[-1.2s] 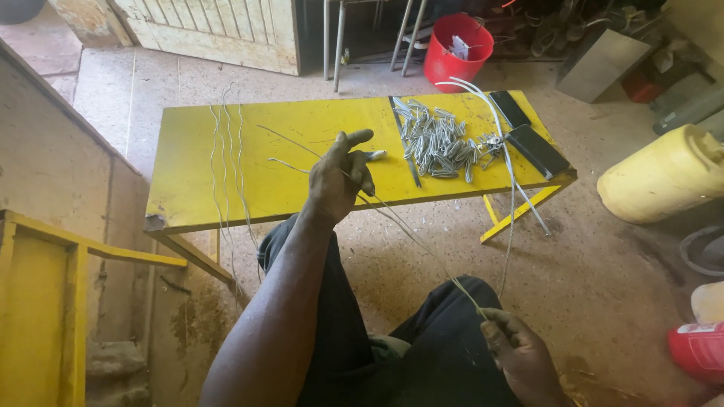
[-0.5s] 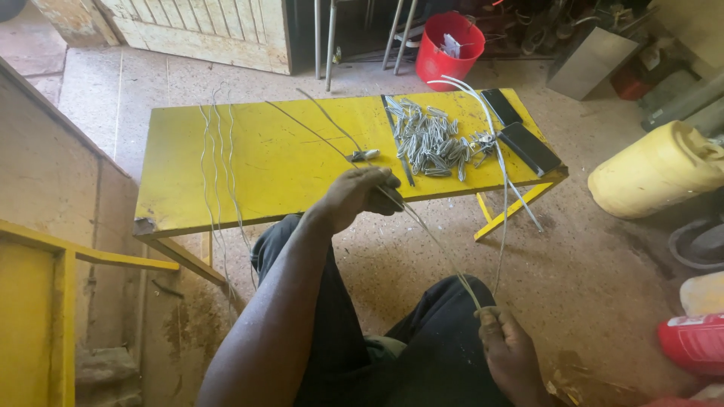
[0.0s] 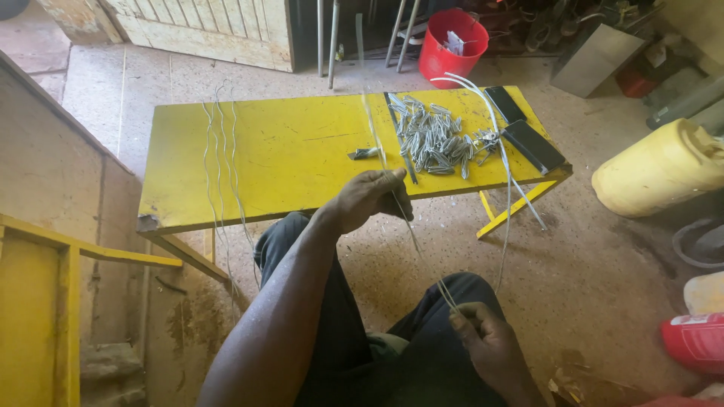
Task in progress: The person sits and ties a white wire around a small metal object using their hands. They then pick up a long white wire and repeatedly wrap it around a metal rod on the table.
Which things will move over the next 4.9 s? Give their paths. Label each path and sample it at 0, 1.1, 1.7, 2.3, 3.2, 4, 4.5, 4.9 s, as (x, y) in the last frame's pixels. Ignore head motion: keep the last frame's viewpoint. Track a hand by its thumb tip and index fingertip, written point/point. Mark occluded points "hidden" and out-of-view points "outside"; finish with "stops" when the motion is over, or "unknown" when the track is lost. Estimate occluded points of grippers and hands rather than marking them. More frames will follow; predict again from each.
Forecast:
long, straighter wire strand: (402, 209) (349, 184) (387, 211) (380, 184) (350, 133) (171, 192) (190, 196) (196, 206)
long wavy wire strand: (412, 232) (396, 240) (405, 228) (389, 234) (394, 253) (407, 233) (396, 229) (372, 237)
left hand: (399, 171)/(406, 206) (317, 130)/(354, 136) (358, 140)/(370, 162) (380, 161)/(379, 154) (355, 143)/(361, 129) (166, 155)/(178, 155) (197, 171)/(186, 164) (256, 142)/(273, 154)
right hand: (451, 317)/(449, 319) (470, 324)/(462, 320) (483, 316)/(479, 309) (455, 316)/(446, 311) (440, 312)/(421, 318) (443, 323)/(429, 320) (440, 326)/(430, 320) (458, 346)/(450, 330)

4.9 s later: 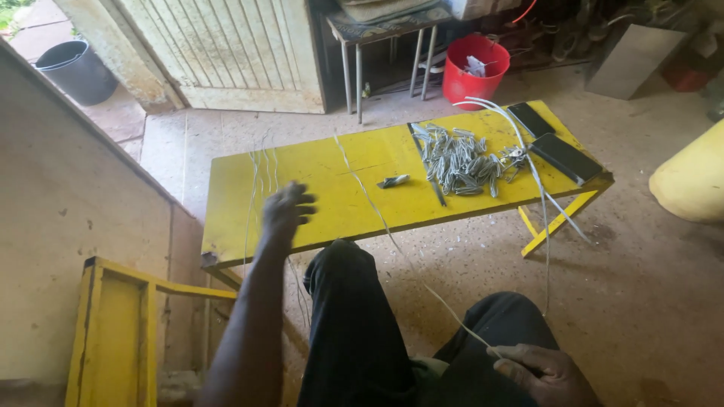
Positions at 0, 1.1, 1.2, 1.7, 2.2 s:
long wavy wire strand: (405, 260) (436, 262) (428, 284) (435, 262) (457, 232)
left hand: (294, 183)/(309, 191) (349, 162)/(352, 162) (353, 162)/(358, 165) (357, 158)/(364, 159) (350, 158)/(357, 157)
right hand: (501, 368)/(491, 352) (550, 357)/(552, 364) (547, 374)/(546, 383) (550, 358)/(550, 383) (556, 333)/(550, 364)

